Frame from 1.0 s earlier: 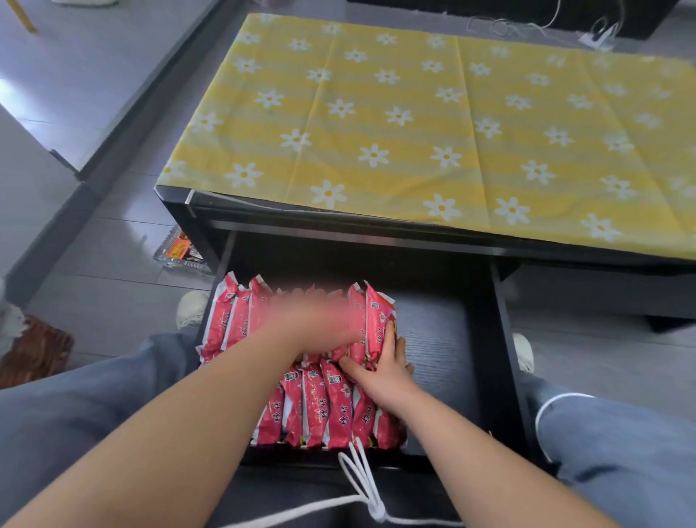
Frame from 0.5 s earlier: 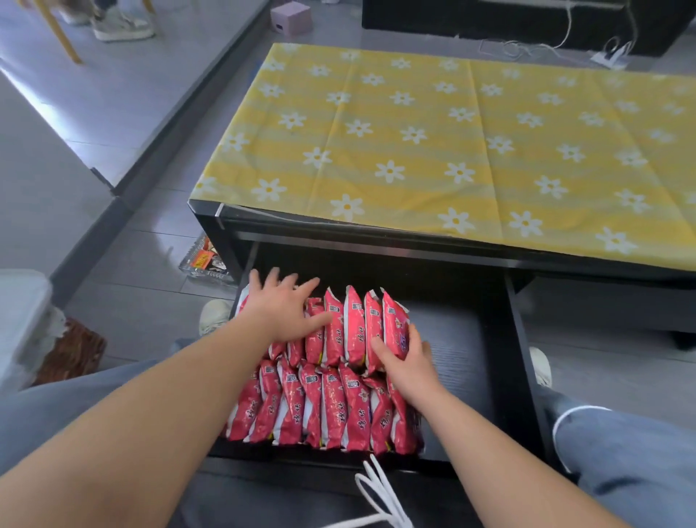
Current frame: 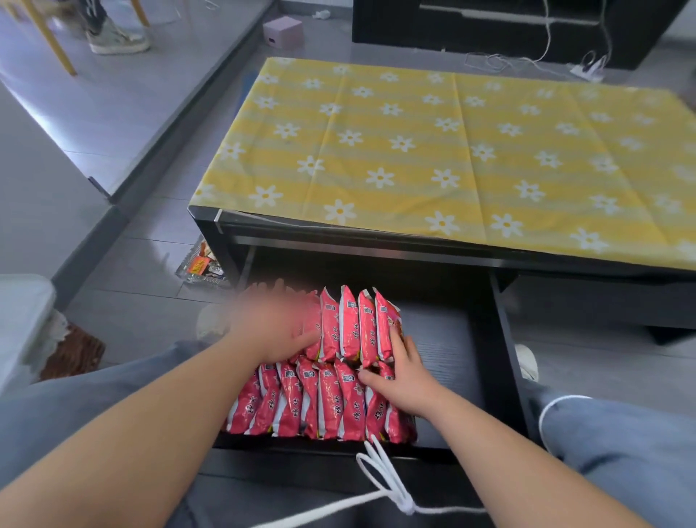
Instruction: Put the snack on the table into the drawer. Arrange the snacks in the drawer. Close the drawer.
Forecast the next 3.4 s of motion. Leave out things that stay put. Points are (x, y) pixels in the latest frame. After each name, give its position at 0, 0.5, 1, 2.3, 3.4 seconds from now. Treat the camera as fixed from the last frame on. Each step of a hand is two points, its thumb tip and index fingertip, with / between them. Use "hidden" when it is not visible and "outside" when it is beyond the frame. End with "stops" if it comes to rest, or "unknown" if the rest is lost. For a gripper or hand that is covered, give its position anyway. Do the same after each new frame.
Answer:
black drawer: (372, 361) (372, 361) (369, 362) (371, 288) (367, 275)
left hand: (320, 330)/(303, 286) (340, 414)/(334, 352) (320, 445)/(337, 368) (301, 312)/(305, 268) (312, 292)/(316, 265)
right hand: (354, 373)/(392, 320) (384, 472)/(375, 375) (411, 450)/(377, 380) (420, 342)/(418, 291) (420, 310)/(413, 267)

